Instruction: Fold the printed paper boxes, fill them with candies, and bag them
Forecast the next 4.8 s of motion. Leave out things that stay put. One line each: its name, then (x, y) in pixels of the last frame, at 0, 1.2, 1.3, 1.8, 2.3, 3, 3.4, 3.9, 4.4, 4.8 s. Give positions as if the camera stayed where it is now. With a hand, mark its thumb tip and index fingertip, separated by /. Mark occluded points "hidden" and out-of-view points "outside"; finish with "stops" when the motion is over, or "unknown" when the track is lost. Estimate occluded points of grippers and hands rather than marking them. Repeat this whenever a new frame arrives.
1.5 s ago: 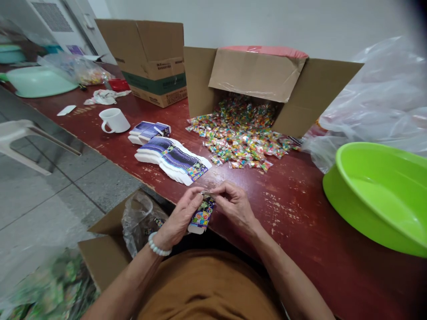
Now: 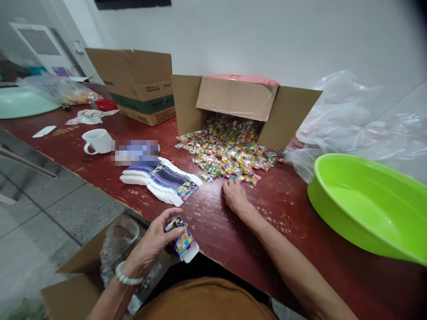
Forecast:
purple printed paper box: (182, 238) (203, 250) (202, 241) (197, 245) (198, 244) (167, 246) hidden hidden hidden hidden
purple printed paper box: (187, 189) (187, 189) (187, 189) (187, 189) (187, 189) (187, 189) (187, 189) (186, 192) (187, 242) (191, 225)
left hand: (186, 228)/(182, 215) (210, 252)/(213, 229) (208, 243)/(212, 223) (200, 218)/(208, 228) (198, 214)/(210, 214) (171, 220)/(176, 214) (134, 241)/(133, 234) (171, 199)/(168, 188) (193, 254)/(206, 242) (203, 232)/(200, 222)
right hand: (228, 191)/(222, 190) (206, 223)/(205, 212) (209, 215)/(209, 204) (204, 225)/(202, 226) (199, 223)/(202, 225) (169, 262)/(172, 216) (190, 192)/(200, 179) (197, 187)/(201, 188) (197, 216)/(195, 208) (198, 218)/(200, 215)

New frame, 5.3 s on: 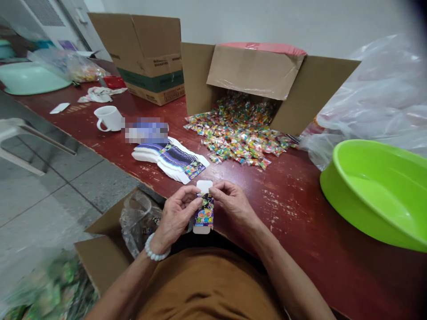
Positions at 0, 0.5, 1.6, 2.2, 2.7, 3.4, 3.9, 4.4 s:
purple printed paper box: (204, 212) (202, 213) (204, 211) (205, 213) (189, 239) (200, 218) (199, 219) (199, 223)
small clear candy packet: hidden hidden hidden (262, 162) (266, 162) (203, 196) hidden hidden
left hand: (205, 199)/(200, 193) (201, 191)/(208, 194) (203, 188)/(218, 199) (205, 189)/(218, 194) (189, 235)/(189, 226) (205, 222)/(208, 204) (207, 215)/(208, 200) (199, 196)/(210, 195)
right hand: (209, 190)/(212, 193) (208, 195)/(206, 197) (208, 195)/(206, 196) (208, 202)/(205, 202) (262, 162)/(267, 159) (208, 192)/(211, 193) (209, 199)/(209, 204) (206, 206)/(203, 205)

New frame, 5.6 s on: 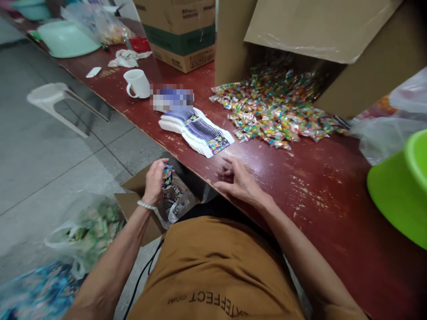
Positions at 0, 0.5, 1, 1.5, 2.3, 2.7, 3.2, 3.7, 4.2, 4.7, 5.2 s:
purple printed paper box: (218, 144) (218, 144) (220, 142) (223, 155) (227, 176) (228, 167) (229, 168) (228, 177) (234, 180) (226, 182) (227, 182)
left hand: (165, 161)/(170, 160) (209, 149)/(204, 137) (217, 148)/(208, 133) (220, 146)/(216, 153) (238, 183)/(241, 185) (243, 174)/(238, 168) (234, 166)/(225, 147) (234, 162)/(230, 159) (239, 166)/(231, 164) (227, 156)/(238, 171) (230, 156)/(240, 176)
right hand: (215, 186)/(221, 157) (223, 141)/(231, 134) (234, 135)/(235, 137) (241, 141)/(240, 142) (245, 148)/(242, 151) (237, 159)/(234, 166) (239, 158)/(239, 152) (240, 158)/(245, 146) (239, 160)/(238, 156) (236, 167)/(234, 170) (235, 166)/(234, 169)

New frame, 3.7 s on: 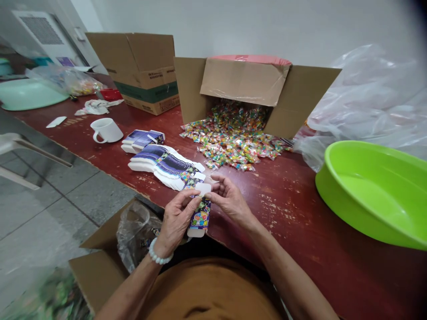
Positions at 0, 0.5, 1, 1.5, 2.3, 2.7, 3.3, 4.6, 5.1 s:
purple printed paper box: (199, 214) (205, 217) (198, 220) (199, 219) (178, 262) (181, 225) (185, 215) (193, 221) (192, 225)
left hand: (202, 199)/(200, 195) (206, 203)/(200, 201) (196, 194)/(210, 204) (198, 193)/(212, 210) (179, 264)/(185, 247) (186, 226)/(191, 218) (193, 206)/(192, 204) (198, 205)/(205, 205) (191, 195)/(207, 200)
right hand: (207, 194)/(211, 180) (205, 197)/(206, 191) (204, 204)/(204, 206) (203, 203)/(203, 205) (219, 173)/(217, 174) (211, 167)/(213, 164) (213, 172)/(215, 170) (202, 197)/(203, 189) (197, 207)/(194, 209)

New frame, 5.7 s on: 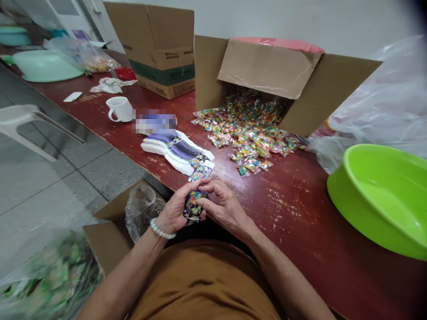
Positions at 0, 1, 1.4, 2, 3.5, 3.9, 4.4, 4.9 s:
purple printed paper box: (200, 173) (199, 178) (203, 199) (210, 191) (206, 205) (207, 219) (178, 234) (196, 209)
small clear candy packet: hidden hidden hidden (246, 169) (246, 169) (243, 166) (229, 176) hidden
left hand: (201, 182)/(211, 179) (190, 173)/(190, 167) (204, 201)/(218, 202) (214, 190)/(200, 174) (205, 181)/(217, 186) (211, 204)/(213, 201) (180, 238)/(184, 231) (204, 211)/(207, 198)
right hand: (197, 200)/(197, 193) (211, 166)/(215, 166) (212, 175)/(212, 169) (214, 179)/(218, 171) (212, 186)/(212, 189) (239, 167)/(241, 166) (229, 177)/(229, 178) (205, 196)/(200, 191)

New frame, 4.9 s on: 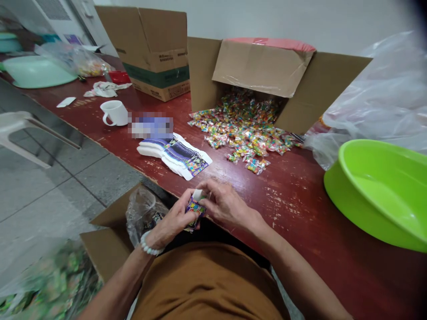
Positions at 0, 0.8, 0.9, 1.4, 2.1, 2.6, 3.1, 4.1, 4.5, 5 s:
purple printed paper box: (193, 212) (198, 212) (199, 210) (196, 212) (192, 212) (165, 196) hidden hidden hidden hidden
purple printed paper box: (197, 164) (197, 164) (197, 164) (197, 164) (197, 164) (197, 164) (197, 164) (199, 169) (186, 194) (186, 191)
left hand: (202, 214)/(205, 200) (197, 188)/(208, 201) (197, 188)/(209, 202) (200, 194)/(208, 189) (187, 182)/(209, 184) (161, 178)/(171, 175) (145, 199)/(145, 195) (193, 174)/(187, 166) (187, 201)/(203, 199) (203, 196)/(201, 199)
right hand: (202, 199)/(197, 194) (199, 192)/(203, 190) (201, 188)/(203, 187) (201, 195)/(197, 188) (193, 193)/(197, 197) (183, 216)/(191, 177) (204, 185)/(207, 173) (208, 160)/(213, 162) (192, 172)/(197, 172) (187, 184)/(189, 185)

